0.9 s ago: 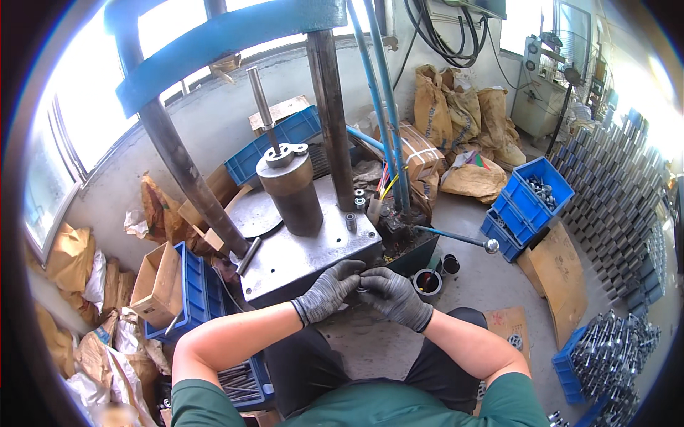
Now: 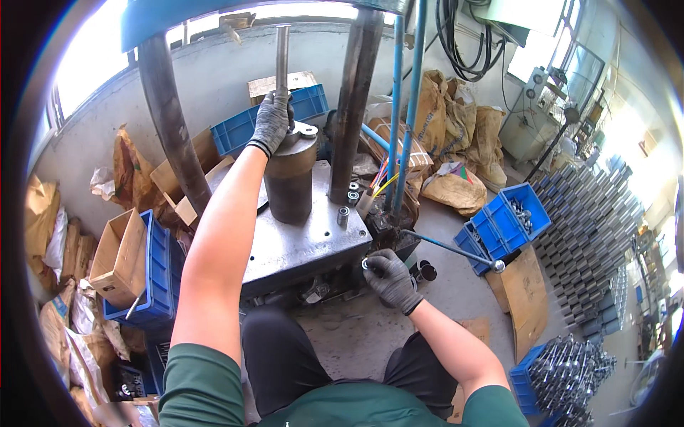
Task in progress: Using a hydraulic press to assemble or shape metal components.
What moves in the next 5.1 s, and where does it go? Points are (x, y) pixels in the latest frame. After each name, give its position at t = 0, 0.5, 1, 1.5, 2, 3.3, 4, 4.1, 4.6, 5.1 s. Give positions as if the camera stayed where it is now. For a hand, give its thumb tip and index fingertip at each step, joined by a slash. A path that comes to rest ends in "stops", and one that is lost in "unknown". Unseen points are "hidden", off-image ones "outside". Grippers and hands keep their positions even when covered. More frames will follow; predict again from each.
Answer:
steel rod with ring-shaped end: (282, 88) (282, 85) (235, 89) (246, 81) (265, 65) (268, 61) (304, 49) (313, 50) (305, 49) (306, 48)
small metal bushing: (367, 264) (308, 125) stops
blue press lever with ball knob: (454, 250) (454, 250) (454, 250) (454, 250) (454, 250) (448, 201) (449, 208) (449, 212) (450, 243) (443, 262)
left hand: (285, 83)/(292, 98) (287, 87)/(293, 102) (250, 96)/(262, 95) (251, 83)/(267, 90) (265, 60)/(278, 74) (263, 55)/(273, 71) (304, 47)/(303, 65) stops
right hand: (368, 271)/(370, 262) (313, 131)/(312, 122) (301, 135)/(305, 127) (302, 136)/(308, 115) (304, 132)/(313, 120) (467, 145)/(468, 140) (464, 160)/(468, 162) (467, 166)/(472, 168) (478, 250)/(470, 237) (465, 313)/(461, 310)

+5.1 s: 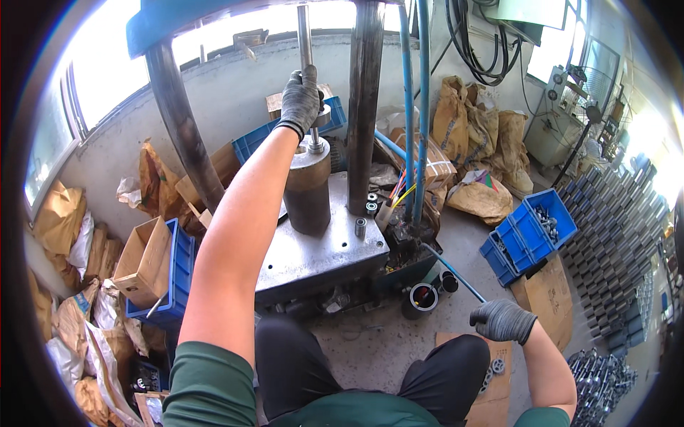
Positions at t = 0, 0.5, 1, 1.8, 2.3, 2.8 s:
blue press lever with ball knob: (456, 274) (457, 272) (456, 265) (461, 246) (450, 256) (456, 266)
right hand: (478, 327)/(475, 324) (481, 323)/(477, 318) (483, 307)/(476, 301) (489, 224)/(497, 232) (476, 280)/(468, 267) (477, 304)/(473, 298)

